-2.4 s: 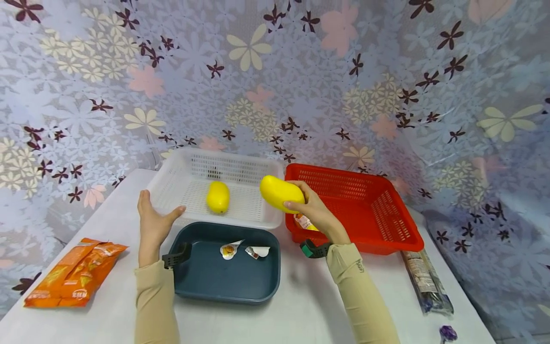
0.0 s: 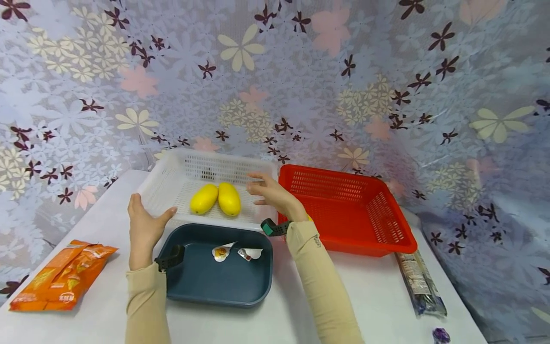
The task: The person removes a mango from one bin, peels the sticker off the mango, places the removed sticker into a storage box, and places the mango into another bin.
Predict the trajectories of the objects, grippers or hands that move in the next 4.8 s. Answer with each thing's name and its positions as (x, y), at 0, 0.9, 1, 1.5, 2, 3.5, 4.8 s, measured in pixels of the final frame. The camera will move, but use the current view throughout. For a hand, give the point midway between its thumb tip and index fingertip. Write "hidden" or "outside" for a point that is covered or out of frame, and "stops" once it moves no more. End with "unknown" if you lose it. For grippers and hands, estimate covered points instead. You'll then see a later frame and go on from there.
yellow mango: (302, 221) (302, 221) (302, 221) (302, 221) (302, 221) (317, 218) (323, 238)
white printed fruit sticker: (299, 219) (299, 219) (299, 219) (299, 219) (299, 219) (320, 214) (320, 239)
left hand: (163, 201) (218, 203) (229, 203) (305, 229) (330, 192) (331, 215) (334, 234)
right hand: (256, 182) (402, 224) (416, 228) (412, 234) (407, 234) stops

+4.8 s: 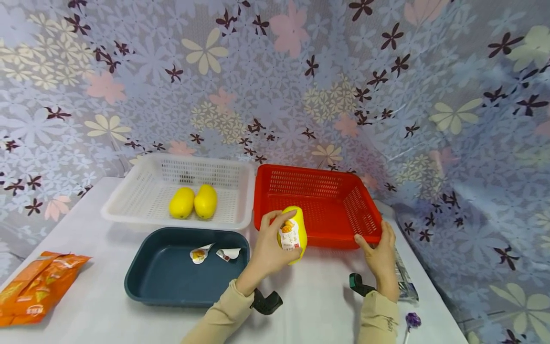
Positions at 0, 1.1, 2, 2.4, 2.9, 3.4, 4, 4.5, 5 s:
yellow mango: (293, 233) (283, 282) stops
white printed fruit sticker: (290, 234) (281, 273) (283, 272) (281, 268) (283, 272) stops
left hand: (305, 229) (296, 270) (293, 269) (291, 265) (287, 260) (283, 257) (279, 251) (284, 258) (282, 266)
right hand: (376, 227) (375, 227) (296, 267) (288, 274) stops

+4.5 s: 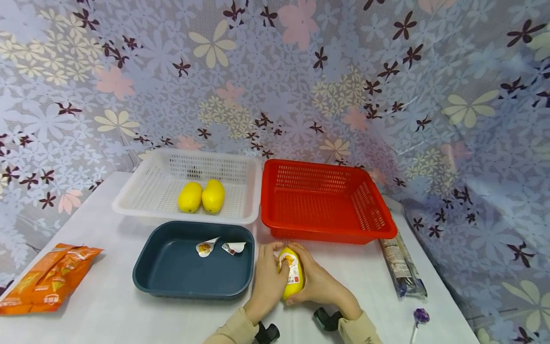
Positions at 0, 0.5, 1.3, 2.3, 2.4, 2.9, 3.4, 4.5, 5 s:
white printed fruit sticker: (291, 269) (292, 271) (293, 271) (236, 247) (221, 246) (183, 249) stops
left hand: (292, 254) (290, 261) (289, 252) (246, 239) (229, 236) (193, 242) (190, 239) (134, 201) (142, 204)

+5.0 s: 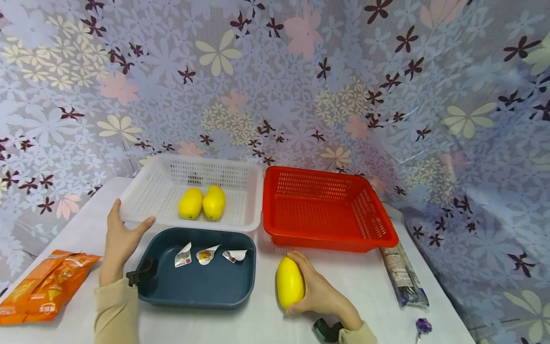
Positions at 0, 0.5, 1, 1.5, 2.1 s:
yellow mango: (290, 283) (284, 281) (269, 246) (248, 206) (233, 198)
right hand: (293, 278) (286, 275) (272, 241) (249, 204) (232, 201)

